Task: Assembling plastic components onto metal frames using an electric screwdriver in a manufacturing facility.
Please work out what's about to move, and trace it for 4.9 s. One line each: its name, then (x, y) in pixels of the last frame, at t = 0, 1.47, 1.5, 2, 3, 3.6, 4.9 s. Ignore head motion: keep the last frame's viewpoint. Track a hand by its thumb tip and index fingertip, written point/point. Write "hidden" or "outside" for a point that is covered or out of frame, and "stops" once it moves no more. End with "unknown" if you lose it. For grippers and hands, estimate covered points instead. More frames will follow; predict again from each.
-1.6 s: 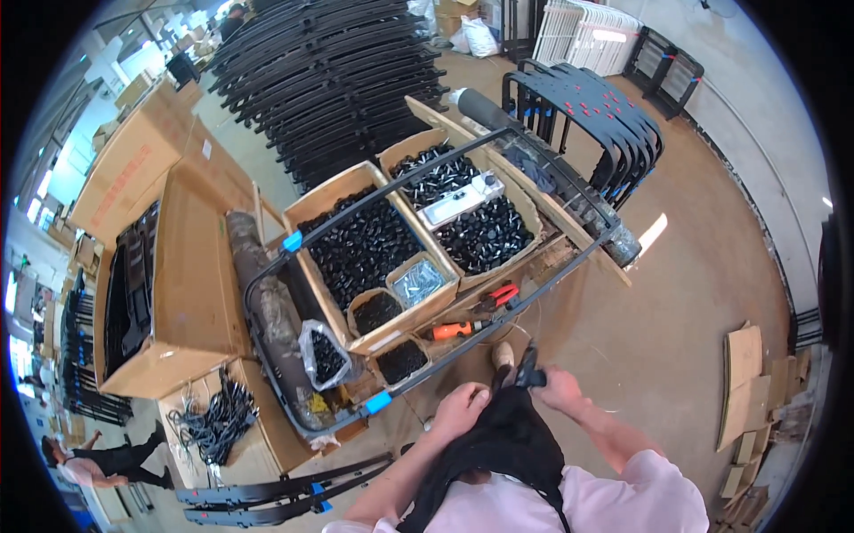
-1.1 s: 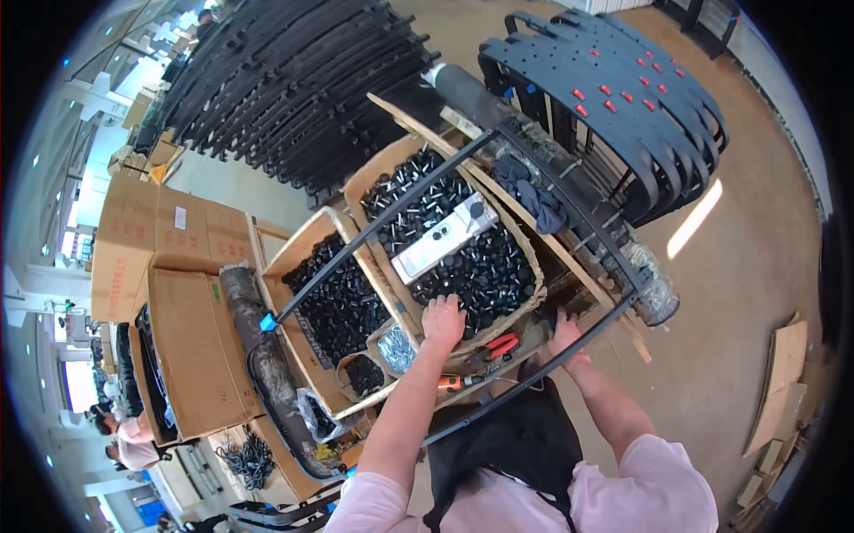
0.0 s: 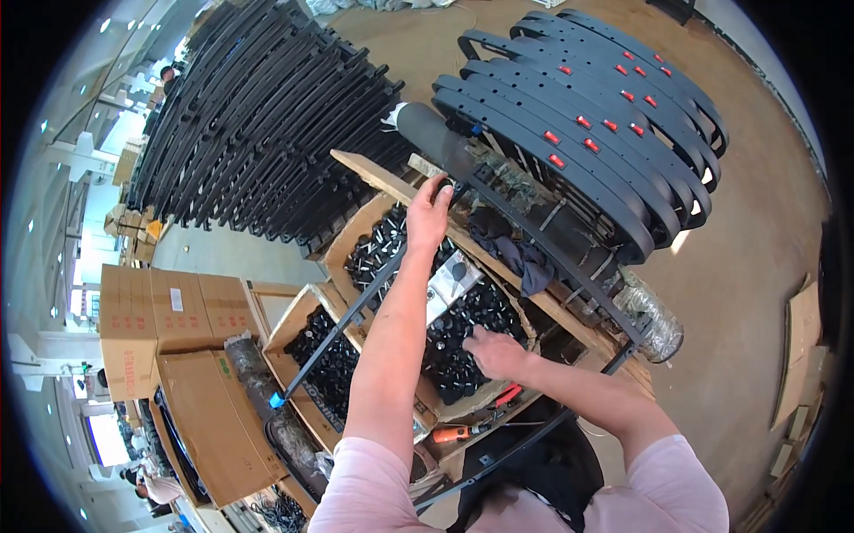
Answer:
black round threaded foot: (444, 185) (459, 178) (461, 179) (460, 180) (452, 186) stops
black round threaded foot: (471, 334) (641, 355) (642, 355) (647, 348) stops
left hand: (455, 188)/(449, 176) (466, 175)/(469, 168) (468, 175)/(469, 167) (473, 180)/(471, 168) (474, 179)/(472, 165) stops
right hand: (486, 357)/(480, 349) (643, 367)/(642, 350) (643, 367)/(642, 350) (640, 357)/(649, 345) (636, 355)/(661, 356) (642, 369)/(665, 359) (636, 346)/(661, 348)

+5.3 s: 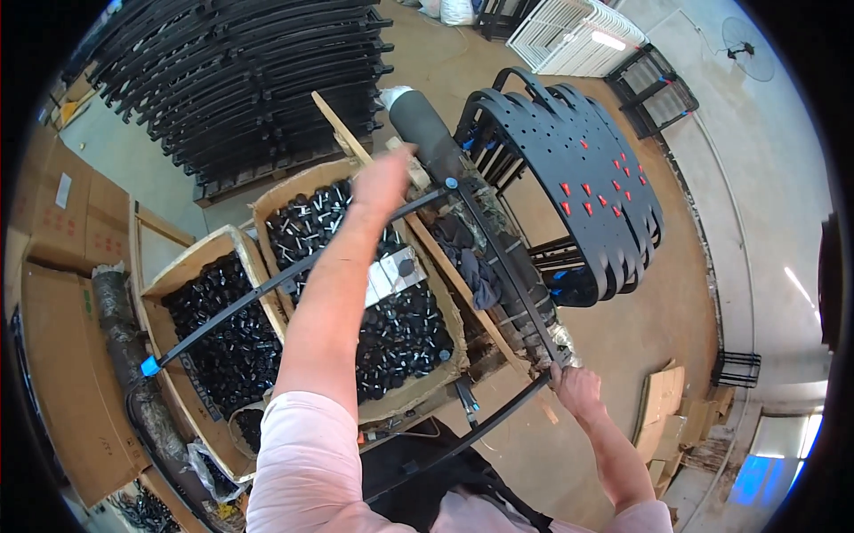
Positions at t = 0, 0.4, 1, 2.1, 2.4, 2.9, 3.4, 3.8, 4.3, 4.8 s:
black round threaded foot: hidden hidden hidden hidden hidden hidden hidden hidden (335, 327) (255, 278)
black round threaded foot: hidden hidden hidden hidden hidden hidden hidden (311, 194) (326, 383) (304, 467)
left hand: (388, 167)/(375, 146) (425, 180)/(410, 154) (446, 184)/(443, 166) (448, 182)/(445, 171) (448, 183)/(443, 177) (410, 167)/(395, 171) (329, 199)/(324, 187) (321, 207)/(318, 192) (326, 384)/(324, 366) (302, 471)/(306, 454)
right hand: (547, 364)/(561, 381) (549, 366)/(562, 383) (545, 382)/(564, 376) (543, 374)/(560, 373) (545, 372)/(560, 376) (550, 372)/(562, 381) (548, 375)/(558, 384) (536, 344)/(546, 346) (332, 339)/(331, 326) (264, 286)/(254, 276)

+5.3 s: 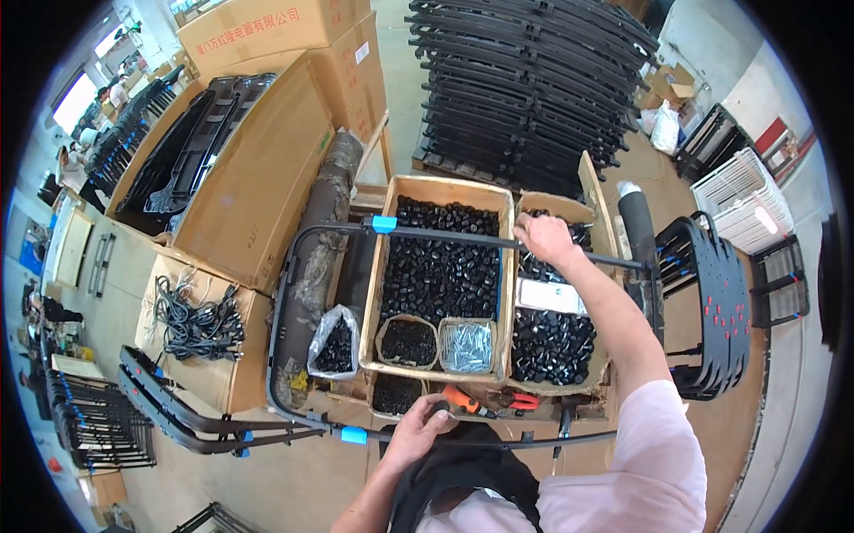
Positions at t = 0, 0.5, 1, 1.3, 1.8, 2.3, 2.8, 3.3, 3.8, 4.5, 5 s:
black round threaded foot: (442, 409) (483, 439) (501, 442) (501, 444) hidden hidden hidden hidden hidden hidden (511, 437)
left hand: (444, 415)/(447, 402) (486, 449)/(484, 429) (504, 460)/(514, 443) (501, 454)/(513, 439) (512, 447)/(518, 439) (513, 445)/(514, 426) (521, 440)/(523, 424) (514, 436)/(520, 426) (513, 438)/(517, 419) (515, 441)/(516, 419) (512, 453)/(511, 426)

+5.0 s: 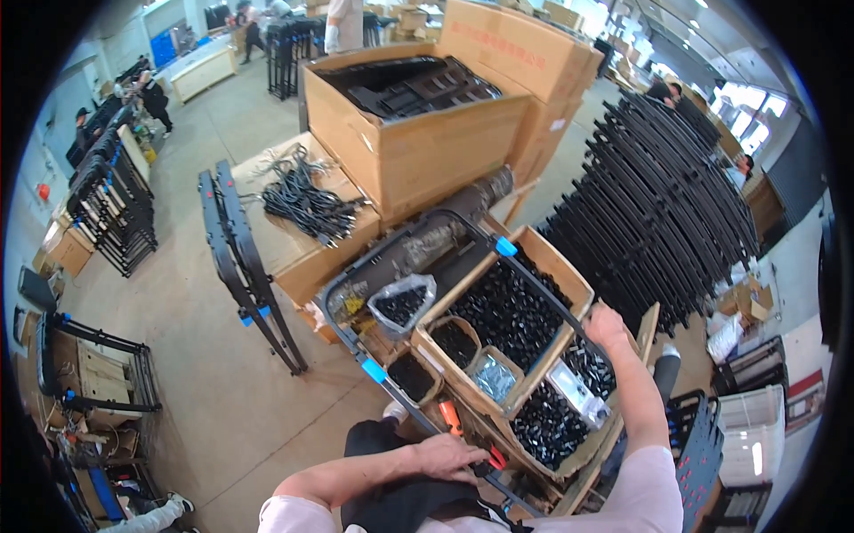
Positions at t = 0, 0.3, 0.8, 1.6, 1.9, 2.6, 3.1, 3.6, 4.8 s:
right hand: (582, 317)/(593, 319) (582, 325)/(598, 325) (588, 328)/(602, 330) (584, 330)/(597, 322) (601, 348)/(606, 333) (601, 335)/(603, 330) (583, 324)/(602, 336) (586, 330)/(601, 326) (596, 337)/(602, 332)

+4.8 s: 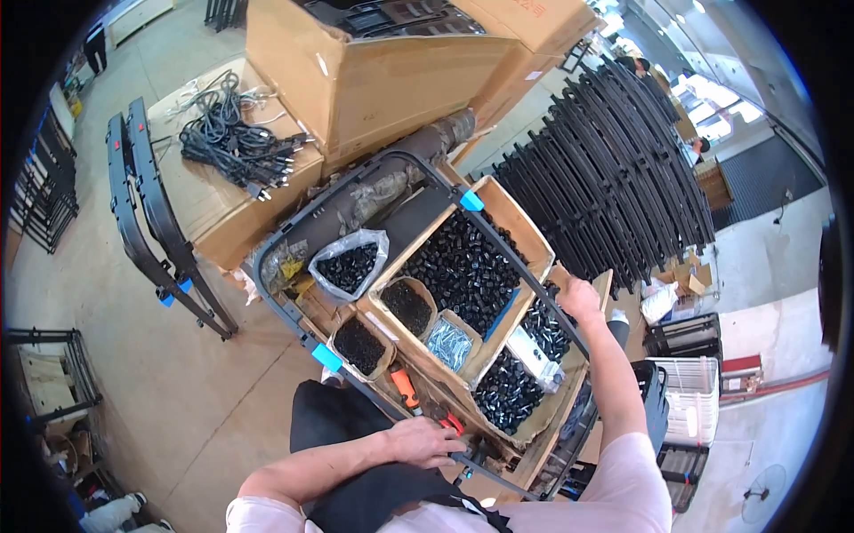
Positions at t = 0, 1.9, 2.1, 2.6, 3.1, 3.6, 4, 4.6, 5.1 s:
black power cord: hidden hidden hidden (237, 92) (163, 14) (335, 305) (362, 361) stops
left hand: (449, 464)/(460, 449) (317, 224)/(313, 204) (233, 121)/(223, 120) (240, 88)/(231, 100) outside (326, 348)/(324, 340) (348, 389)/(341, 378) stops
right hand: (558, 303)/(563, 297) (455, 455)/(464, 450) (452, 444)/(474, 448) (462, 456)/(480, 447) (465, 472)/(468, 456) (463, 461)/(466, 452) (465, 463)/(468, 451) (453, 456)/(465, 444) (451, 445)/(461, 443)

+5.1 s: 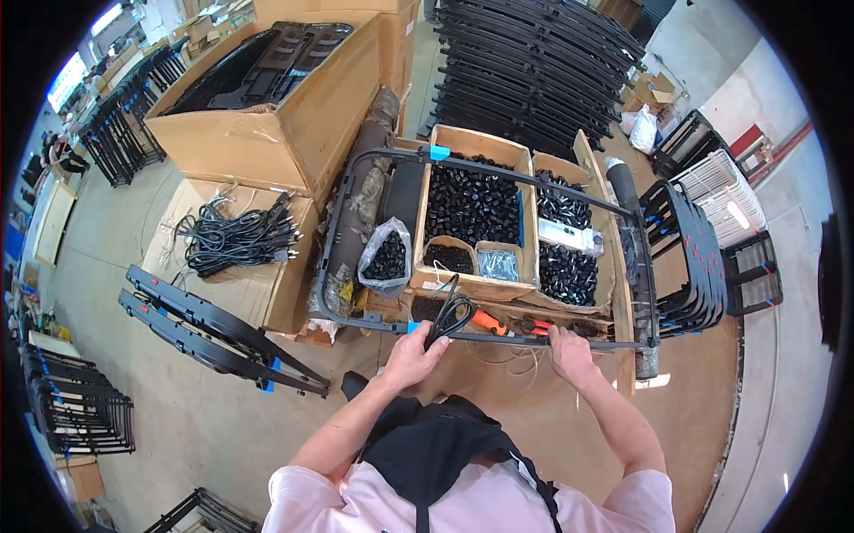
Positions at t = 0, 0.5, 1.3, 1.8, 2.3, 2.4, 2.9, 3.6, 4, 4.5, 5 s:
black power cord: (447, 320) (447, 326) (480, 352) (478, 345) (482, 370) (483, 375) (489, 390) (469, 402) (425, 392) (387, 382) (378, 364)
left hand: (446, 340)/(434, 339) (444, 342)/(433, 341) (468, 368)/(465, 355) (478, 342)/(478, 363) (474, 379)/(473, 401) (470, 386)/(468, 405) (404, 410)/(403, 393) (430, 379)/(437, 369) (393, 359)/(396, 357) (365, 333)/(373, 333) (364, 333)/(368, 341)
right hand: (551, 341)/(557, 335) (547, 358)/(560, 338) (510, 301)/(507, 321) (524, 235)/(519, 237) (558, 214)/(556, 215) (558, 213)/(556, 215) (494, 370)/(485, 383) (470, 393)/(465, 397) (419, 382)/(422, 396) (385, 359)/(387, 373) (377, 361)/(378, 376)

